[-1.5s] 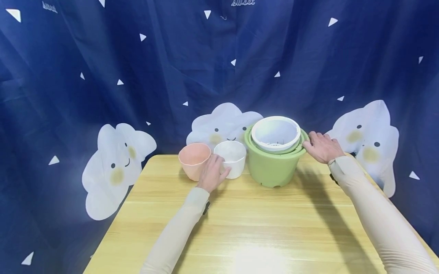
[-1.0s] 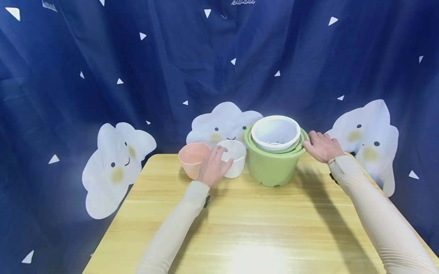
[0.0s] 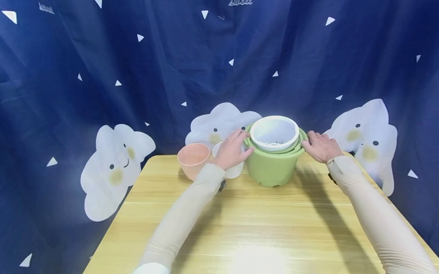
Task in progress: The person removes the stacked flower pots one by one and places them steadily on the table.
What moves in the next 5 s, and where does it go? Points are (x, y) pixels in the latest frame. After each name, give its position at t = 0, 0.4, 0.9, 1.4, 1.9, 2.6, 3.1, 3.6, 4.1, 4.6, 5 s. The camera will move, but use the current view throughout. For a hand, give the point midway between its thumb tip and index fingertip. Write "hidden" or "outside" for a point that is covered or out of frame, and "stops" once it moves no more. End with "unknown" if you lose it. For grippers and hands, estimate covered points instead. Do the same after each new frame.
white plastic flower pot with slotted base: (274, 136) (274, 136) (274, 136) (274, 136) (274, 136) (275, 136) (275, 135) (274, 130) (274, 127) (273, 125) (271, 122)
left hand: (251, 142) (256, 142) (259, 140) (262, 143) (265, 145) (267, 145) (266, 143) (265, 138) (264, 135) (262, 132) (261, 130)

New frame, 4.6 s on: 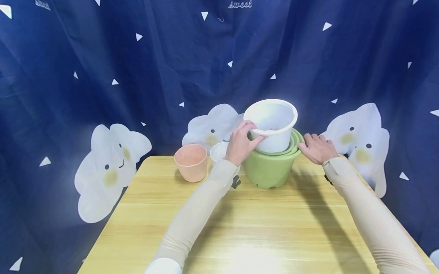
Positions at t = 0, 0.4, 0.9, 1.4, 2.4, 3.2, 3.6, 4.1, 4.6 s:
white plastic flower pot with slotted base: (271, 126) (270, 124) (267, 125) (263, 124) (246, 130) (232, 134) (226, 136) (217, 142) (210, 152)
left hand: (261, 134) (259, 131) (256, 128) (252, 128) (236, 134) (221, 139) (213, 143) (204, 149) (196, 160)

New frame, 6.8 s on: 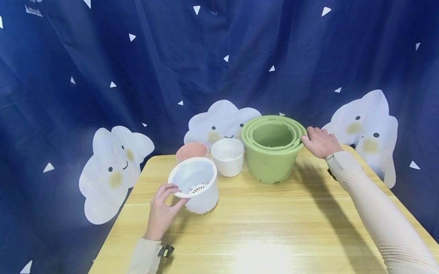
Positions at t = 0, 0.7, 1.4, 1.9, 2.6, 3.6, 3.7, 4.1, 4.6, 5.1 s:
left hand: (183, 197) (182, 200) (178, 186) (199, 160) (250, 146) (267, 147) (268, 148) stops

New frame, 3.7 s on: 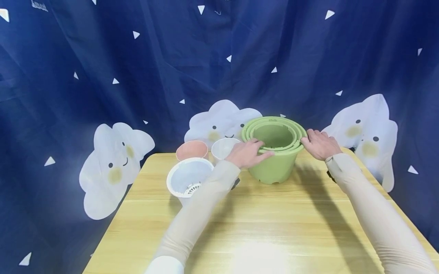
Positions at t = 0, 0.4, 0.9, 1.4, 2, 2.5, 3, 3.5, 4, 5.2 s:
small green plastic flower pot: (272, 137) (272, 137) (273, 137) (271, 135) (271, 135) (271, 132) (273, 131) (273, 130) (273, 130) (270, 124)
left hand: (268, 148) (270, 149) (271, 149) (270, 151) (270, 152) (272, 149) (270, 145) (267, 143) (266, 142) (264, 134)

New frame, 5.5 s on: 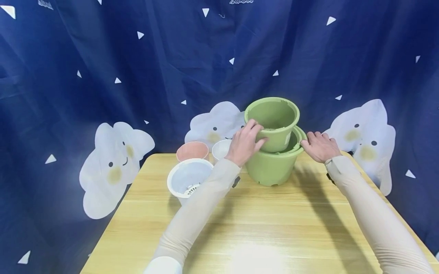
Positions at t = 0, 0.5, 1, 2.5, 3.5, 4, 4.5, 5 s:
small green plastic flower pot: (272, 124) (270, 121) (265, 118) (243, 131) (232, 145) (235, 161) (242, 176) (243, 185)
left hand: (265, 134) (263, 131) (259, 128) (236, 143) (223, 165) (226, 179) (233, 192) (235, 199)

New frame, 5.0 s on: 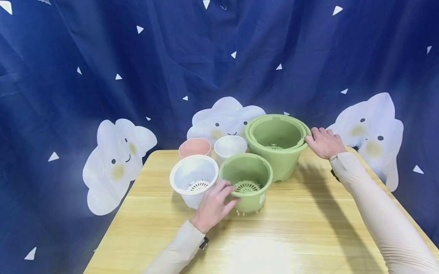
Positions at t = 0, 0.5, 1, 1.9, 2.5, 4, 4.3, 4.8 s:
left hand: (237, 196) (236, 199) (236, 198) (238, 195) (240, 160) (271, 145) (272, 148) (271, 151)

